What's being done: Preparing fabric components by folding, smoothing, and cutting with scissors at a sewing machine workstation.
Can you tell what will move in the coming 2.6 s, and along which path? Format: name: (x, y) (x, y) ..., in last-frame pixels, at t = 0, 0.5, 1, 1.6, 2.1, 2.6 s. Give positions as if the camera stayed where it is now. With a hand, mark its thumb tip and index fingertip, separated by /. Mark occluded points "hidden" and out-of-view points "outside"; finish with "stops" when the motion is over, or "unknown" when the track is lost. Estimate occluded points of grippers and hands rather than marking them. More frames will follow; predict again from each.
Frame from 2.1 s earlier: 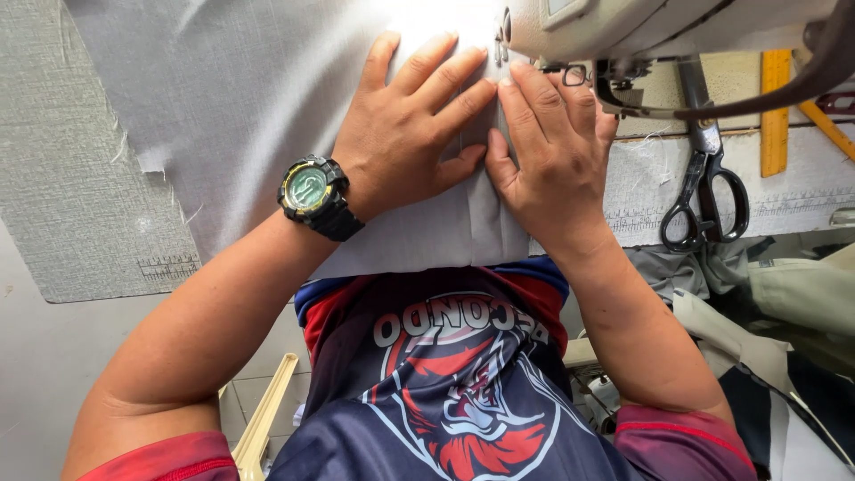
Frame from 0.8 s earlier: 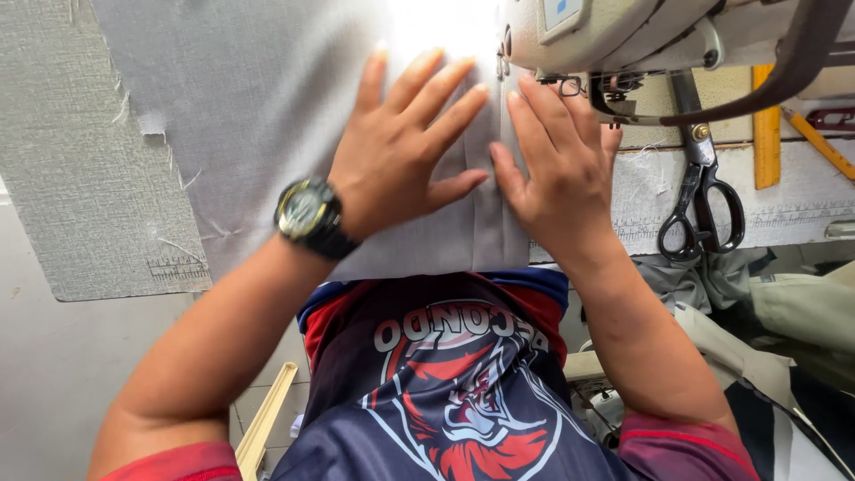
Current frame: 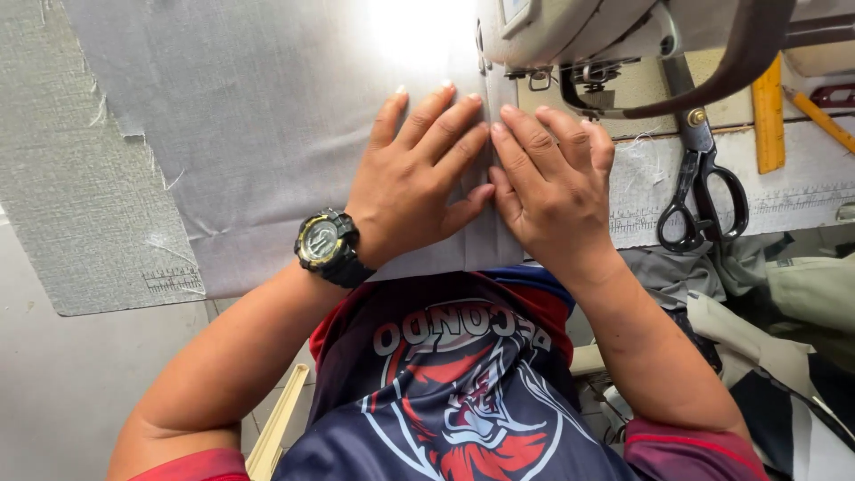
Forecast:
left hand: (490, 184)/(488, 128) (481, 183)/(483, 127) (471, 157)/(473, 99) (473, 179)/(478, 134) (467, 154)/(469, 109) (481, 177)/(492, 133)
right hand: (494, 165)/(495, 129) (490, 163)/(493, 126) (485, 138)/(487, 102) (482, 174)/(487, 145) (478, 147)/(485, 116) (493, 159)/(495, 133)

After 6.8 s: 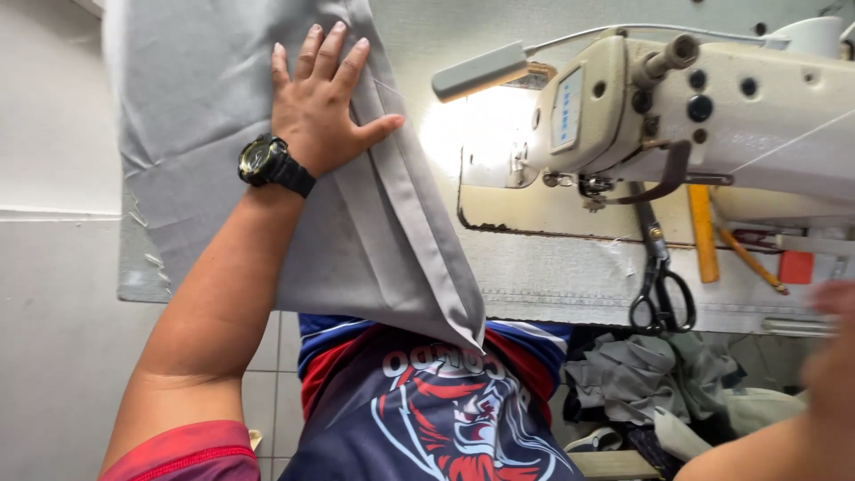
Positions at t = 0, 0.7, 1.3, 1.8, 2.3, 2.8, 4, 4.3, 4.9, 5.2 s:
gray fabric piece: (281, 180) (256, 166) (263, 162) (261, 159) (255, 154) (253, 155) (261, 157) (267, 187) stops
black tailor scissors: (657, 249) (639, 268) (462, 275) (514, 256) (446, 299) (425, 285) (479, 263) (454, 255) (477, 217) (452, 238)
left hand: (401, 120)/(362, 41) (397, 186)/(386, 193) (392, 175)/(387, 187) (427, 242)/(392, 225) (328, 212)/(319, 223) (323, 216)/(312, 226) (362, 117)/(338, 74) (391, 221)/(359, 170) stops
right hand: (839, 320)/(814, 305) (621, 335)/(647, 278) (485, 340)/(475, 293) (508, 330)/(524, 275) (453, 368)/(460, 316) (431, 350)/(440, 298) (476, 336)/(491, 284) (467, 320)/(464, 273) (475, 287)/(482, 240) (467, 302)/(459, 254)

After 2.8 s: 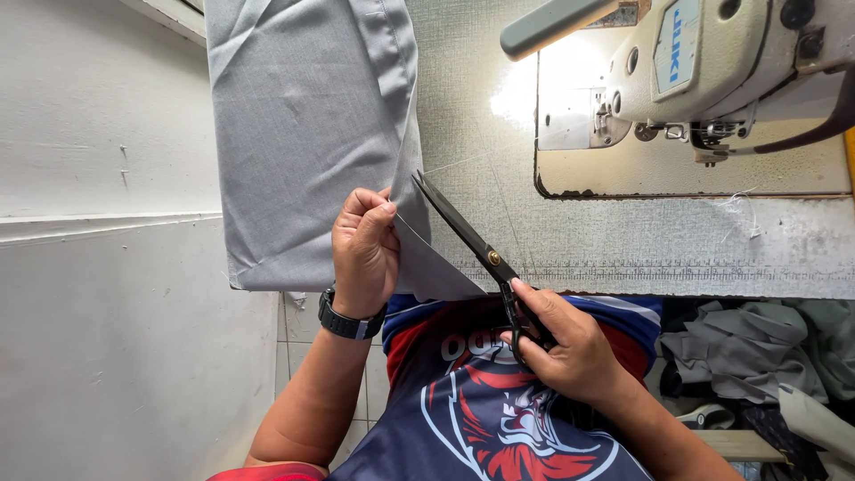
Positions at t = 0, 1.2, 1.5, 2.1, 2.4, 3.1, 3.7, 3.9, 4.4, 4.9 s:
gray fabric piece: (321, 154) (329, 154) (337, 182) (337, 182) (338, 179) (327, 191) (318, 194) (316, 194) (321, 190) (342, 191)
black tailor scissors: (500, 267) (557, 241) (528, 233) (551, 191) (524, 216) (565, 231) (479, 235) (484, 235) (522, 233) (725, 252)
left hand: (391, 206)/(381, 217) (421, 97)/(394, 55) (459, 204)/(423, 155) (463, 207)/(425, 158) (463, 207)/(426, 157) (371, 188)/(378, 169) (353, 177)/(375, 177) (360, 171)/(382, 172) (373, 179)/(393, 160) (467, 224)/(453, 161)
right hand: (510, 334)/(516, 282) (558, 320)/(573, 264) (548, 302)/(542, 253) (555, 268)/(561, 217) (547, 284)/(535, 234) (570, 311)/(582, 253) (506, 299)/(489, 252) (512, 299)/(494, 255) (525, 308)/(535, 256) (698, 320)/(729, 284)

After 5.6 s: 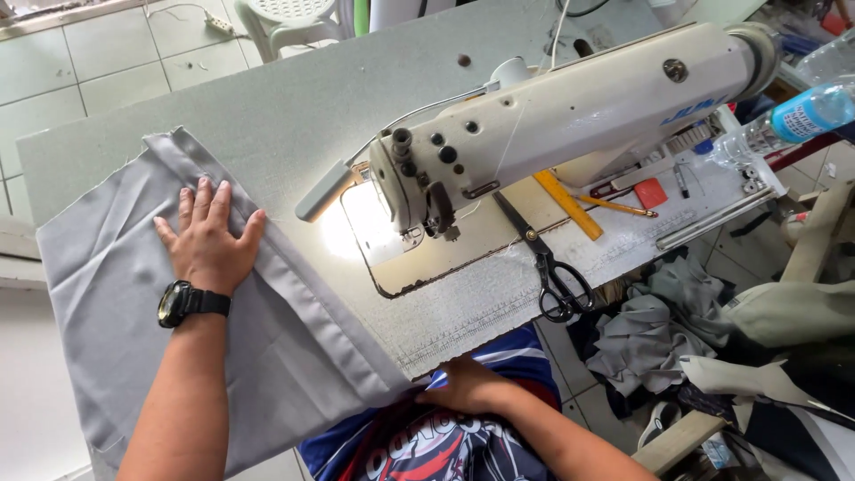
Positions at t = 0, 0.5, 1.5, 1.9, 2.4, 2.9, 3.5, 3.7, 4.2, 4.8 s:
gray fabric piece: (220, 327) (259, 328) (285, 350) (283, 349) (294, 346) (296, 343) (295, 345) (294, 340) (172, 411) outside
left hand: (261, 214)/(227, 185) (236, 207)/(194, 188) (247, 277)/(241, 259) (273, 254)/(252, 226) (229, 204)/(186, 170) (185, 183)/(124, 159) (168, 247)/(161, 218) (180, 235)/(168, 227) outside outside
right hand: (416, 401)/(443, 387) (466, 383)/(477, 390) (515, 386)/(509, 367) (538, 379)/(532, 380) (559, 386)/(543, 384) (563, 379)/(569, 392) (555, 356)/(554, 341) (500, 356)/(496, 328) (384, 357)/(368, 340) outside

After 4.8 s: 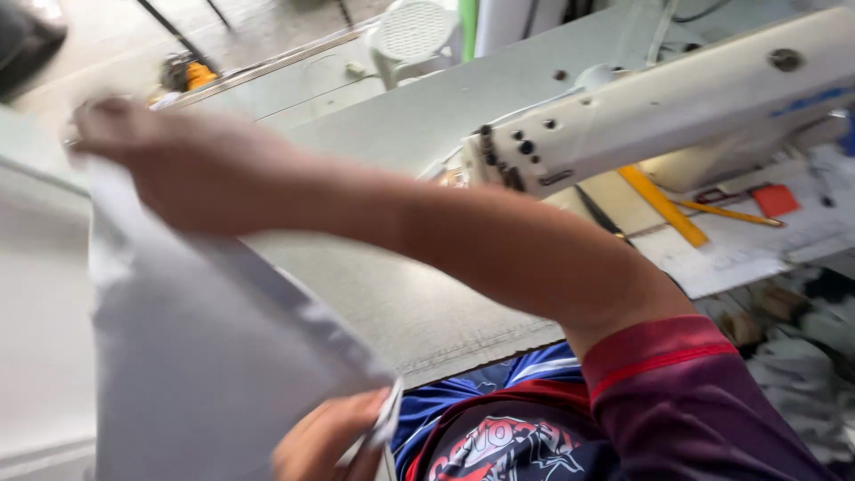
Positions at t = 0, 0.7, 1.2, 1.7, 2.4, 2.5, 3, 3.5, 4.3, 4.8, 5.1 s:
gray fabric piece: (214, 347) (424, 338) (424, 333) (422, 344) (358, 356) (378, 351) (393, 346) stops
left hand: (382, 401)/(384, 389) (409, 301)/(377, 261) (326, 302)/(270, 296) (281, 363)/(258, 355) (225, 383)/(209, 374) (294, 357)/(267, 337) (480, 331)/(451, 288) (485, 331)/(463, 288) (506, 323)/(483, 280) (549, 338)/(527, 286) (550, 337)/(530, 287)
right hand: (171, 193)/(147, 183) (509, 347)/(499, 308) (522, 320)/(520, 263) (554, 275)/(552, 256) (509, 307)/(512, 263) (501, 310)/(505, 267) (504, 296)/(504, 271) (526, 279)/(530, 278) (599, 271)/(599, 259) (539, 265)/(541, 254) (536, 266)/(545, 255)

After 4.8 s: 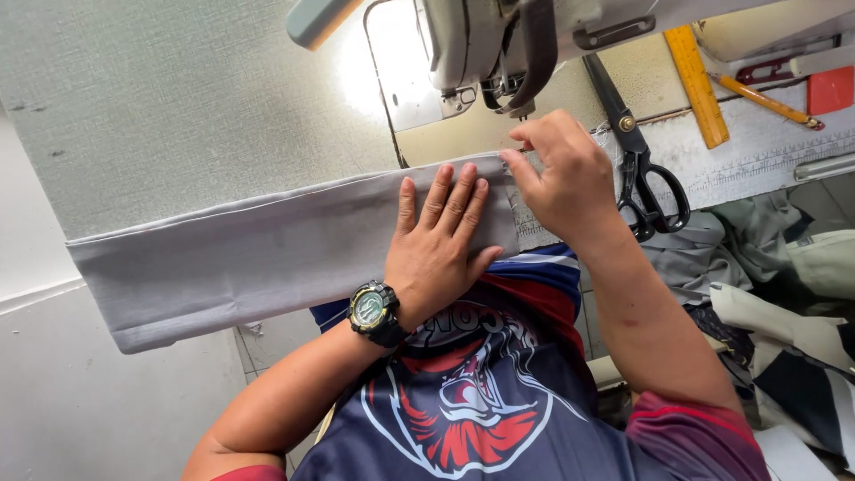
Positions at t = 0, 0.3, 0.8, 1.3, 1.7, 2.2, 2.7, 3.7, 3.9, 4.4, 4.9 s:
gray fabric piece: (297, 254) (298, 253) (300, 253) (299, 253) (298, 237) (266, 225) (270, 221) (270, 217) (268, 218) stops
left hand: (500, 248)/(485, 182) (501, 248)/(488, 183) (502, 251)/(491, 184) (488, 247)/(471, 182) (241, 220)/(149, 186) (458, 219)/(443, 149) (464, 212)/(444, 144) (473, 187)/(444, 119) (473, 185)/(444, 116) stops
right hand: (506, 152)/(512, 134) (502, 151)/(516, 135) (507, 149)/(513, 144) (496, 204)/(492, 174) (468, 185)/(466, 151) (454, 165)/(451, 131) (465, 153)/(465, 124) (462, 127)/(471, 127) (464, 126)/(473, 133) (460, 124)/(470, 122) (462, 126)/(467, 111)

